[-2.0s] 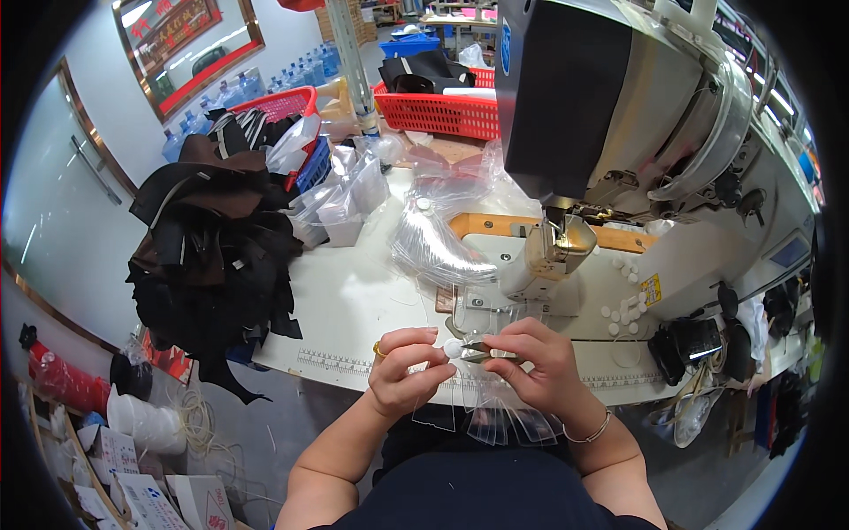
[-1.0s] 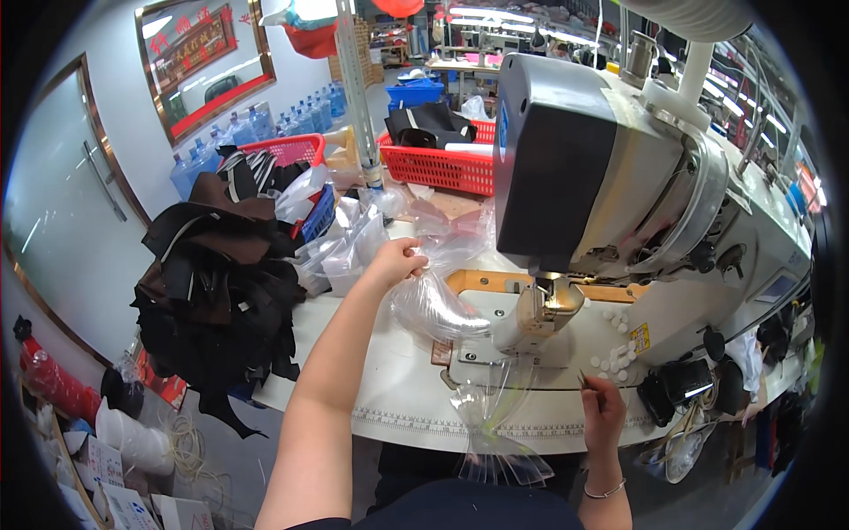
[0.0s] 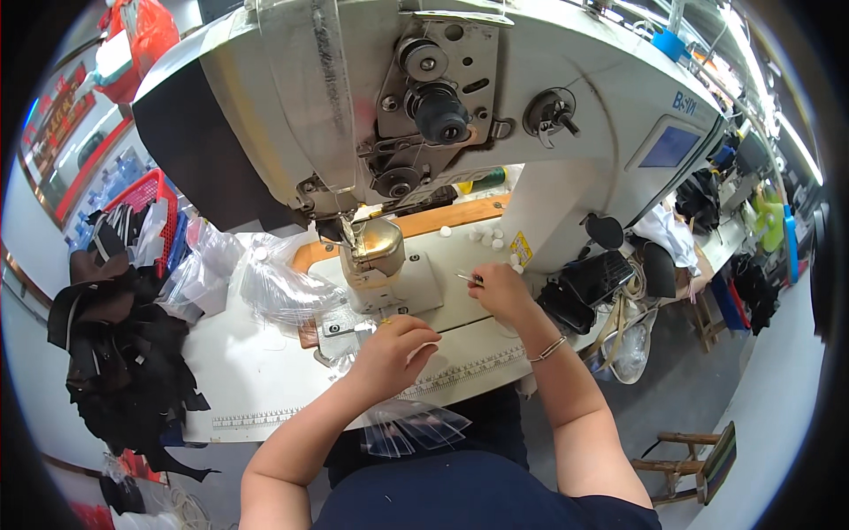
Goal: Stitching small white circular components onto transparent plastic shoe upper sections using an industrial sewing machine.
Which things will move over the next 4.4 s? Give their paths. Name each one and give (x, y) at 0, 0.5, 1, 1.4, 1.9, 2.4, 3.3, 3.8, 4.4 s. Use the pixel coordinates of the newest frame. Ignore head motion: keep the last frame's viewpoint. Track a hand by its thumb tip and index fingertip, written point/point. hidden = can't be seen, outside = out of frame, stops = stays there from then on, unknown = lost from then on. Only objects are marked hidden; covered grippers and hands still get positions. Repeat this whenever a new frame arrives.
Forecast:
metal thread snips: (471, 280) (477, 271) (504, 295) (494, 324) (543, 300) (410, 342) (411, 354) (413, 344) (411, 344)
left hand: (432, 349)/(435, 339) (450, 320)/(449, 307) (459, 315)/(457, 309) (457, 316)/(457, 314) (450, 317)/(453, 312) (386, 345)/(372, 315) (359, 323)/(368, 320) (375, 333)/(385, 310) (378, 337)/(393, 324)
right hand: (472, 292)/(475, 286) (473, 281)/(480, 272) (470, 301)/(468, 293) (467, 325)/(464, 313) (516, 294)/(516, 293) (413, 340)/(405, 328) (390, 359)/(389, 360) (406, 332)/(402, 336) (404, 323)/(399, 324)

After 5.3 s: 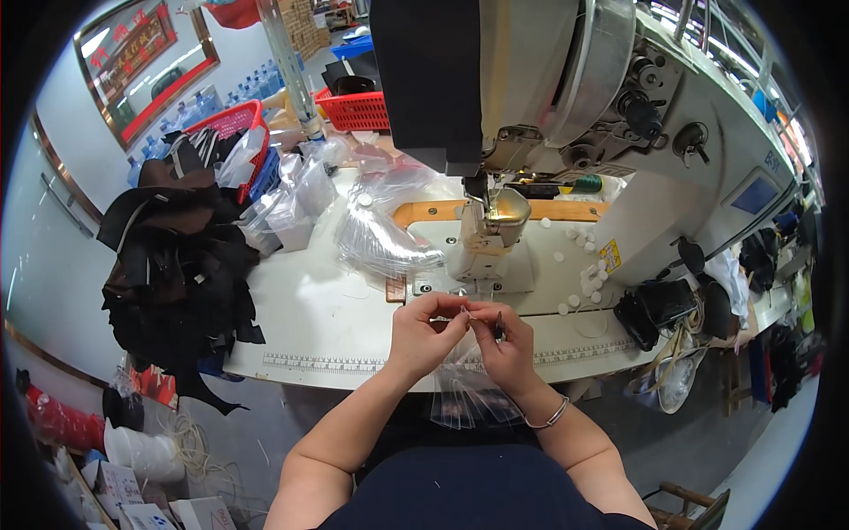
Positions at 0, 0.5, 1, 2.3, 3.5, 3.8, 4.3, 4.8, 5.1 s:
metal thread snips: (499, 330) (529, 294) (549, 304) (502, 320) (479, 338) stops
left hand: (466, 315)/(464, 300) (417, 374)/(416, 363) (275, 370)/(266, 372) (437, 356)/(440, 344) (432, 354)/(428, 346) (432, 355)/(424, 346) (430, 352)/(424, 344) (427, 352)/(426, 347) (423, 345)/(418, 341)
right hand: (474, 321)/(476, 314) (512, 287)/(516, 290) (514, 302)/(521, 298) (472, 329)/(476, 325) (451, 359)/(447, 346) (449, 360)/(445, 348) (448, 358)/(452, 355) (447, 354)/(449, 349) (453, 350)/(447, 344)

